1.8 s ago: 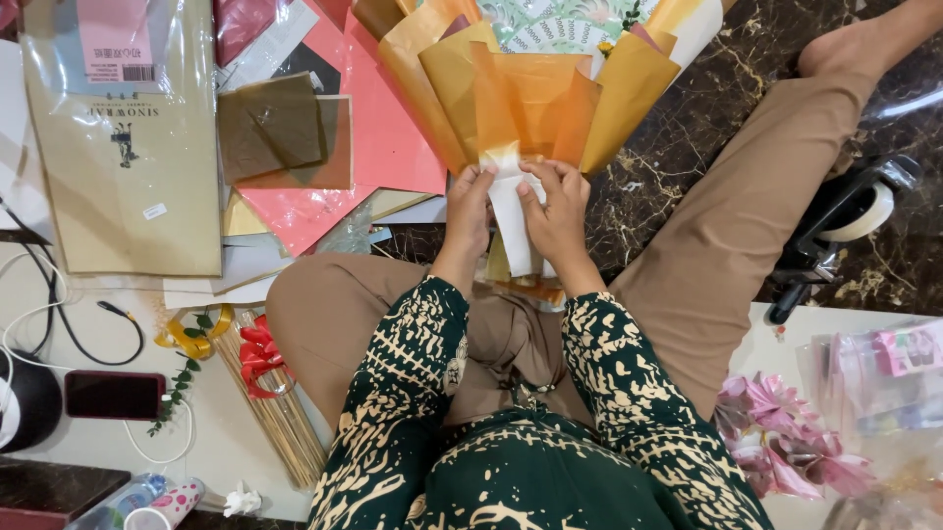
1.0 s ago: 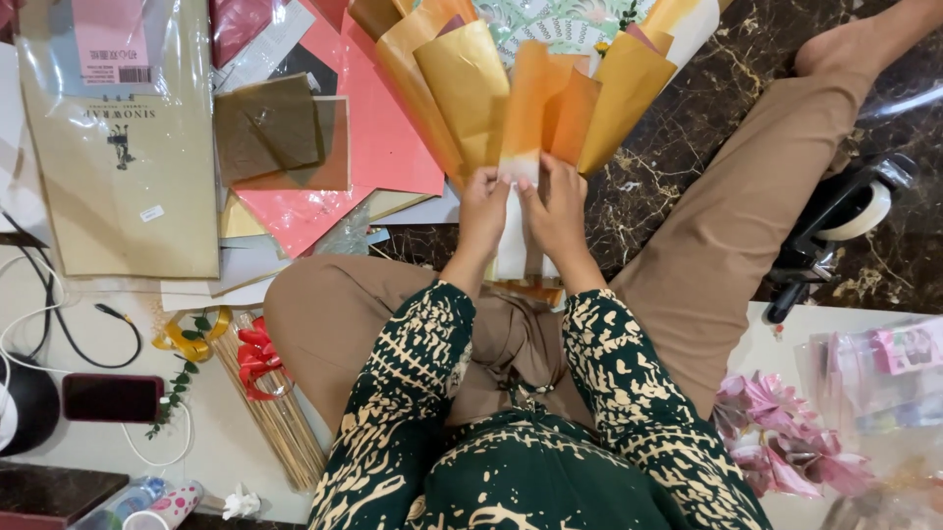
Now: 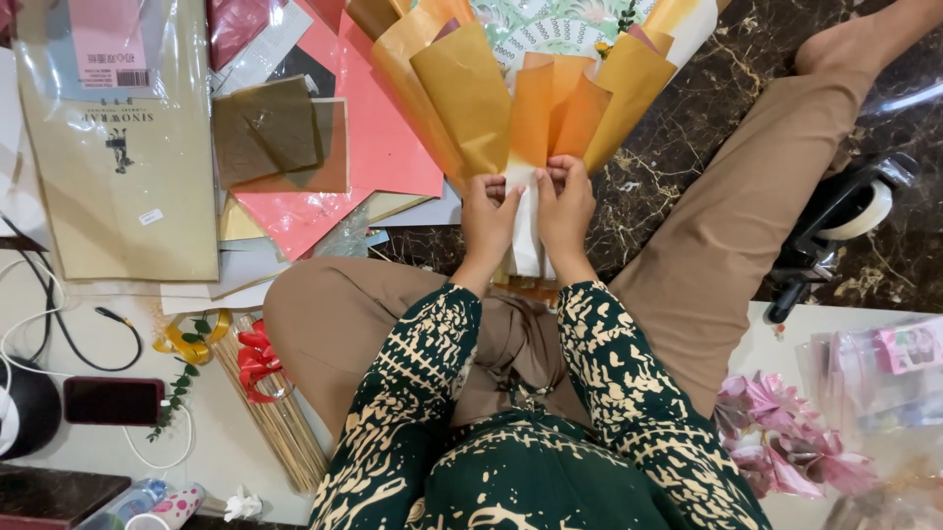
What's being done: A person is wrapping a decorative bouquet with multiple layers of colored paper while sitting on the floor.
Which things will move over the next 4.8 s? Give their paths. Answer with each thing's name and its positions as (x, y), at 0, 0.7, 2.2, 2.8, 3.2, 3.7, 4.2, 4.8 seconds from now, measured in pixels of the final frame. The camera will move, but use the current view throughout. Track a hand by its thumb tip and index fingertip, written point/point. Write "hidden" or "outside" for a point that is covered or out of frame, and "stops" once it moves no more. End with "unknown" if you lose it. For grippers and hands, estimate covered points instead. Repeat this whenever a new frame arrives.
left hand: (520, 189)/(502, 181) (511, 183)/(507, 189) (537, 200)/(542, 169) (541, 212)/(553, 175) (553, 221)/(572, 186) (553, 228)/(565, 181) (550, 228)/(561, 184) (550, 228)/(552, 191)
right hand: (538, 172)/(551, 162) (530, 181)/(535, 164) (550, 199)/(552, 164) (563, 202)/(562, 169) (566, 201)/(571, 171) (562, 198)/(567, 169) (563, 191)/(560, 169) (539, 134)/(547, 110)

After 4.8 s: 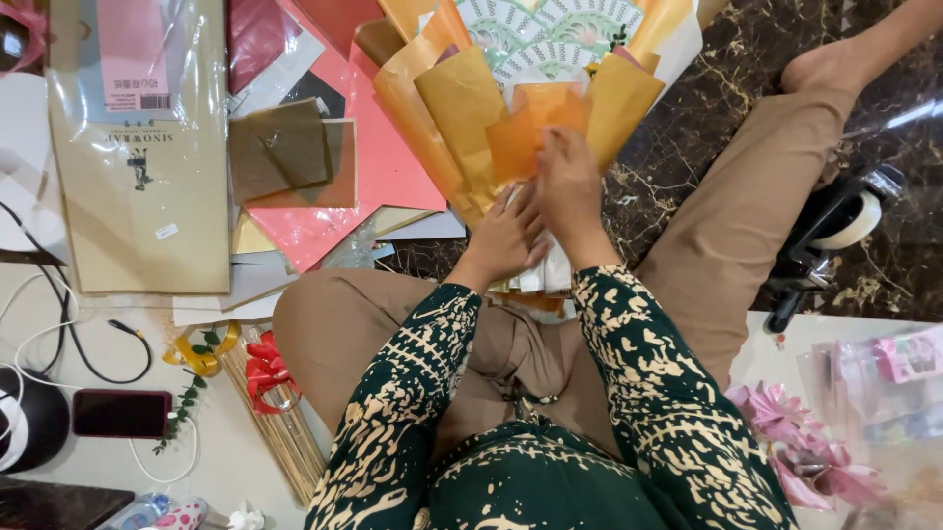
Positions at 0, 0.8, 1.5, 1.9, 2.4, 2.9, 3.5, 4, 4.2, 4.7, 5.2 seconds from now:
right hand: (538, 154)/(545, 131) (533, 140)/(542, 114) (570, 170)/(580, 177) (563, 201)/(573, 194) (559, 234)/(558, 231) (559, 238)/(556, 226) (543, 249)/(543, 230) (564, 197)/(583, 183) (547, 171)/(573, 174) (569, 154)/(575, 160) (574, 90)/(576, 92)

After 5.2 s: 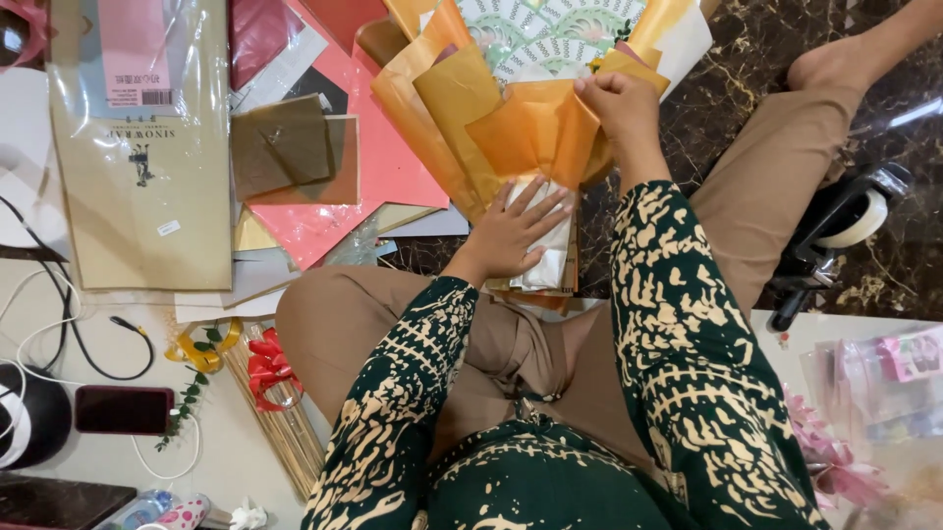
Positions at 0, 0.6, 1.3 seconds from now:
left hand: (541, 246)/(568, 205) (544, 249)/(563, 203) (552, 239)/(547, 196)
right hand: (579, 84)/(581, 86) (599, 126)/(625, 117) (549, 200)/(565, 190)

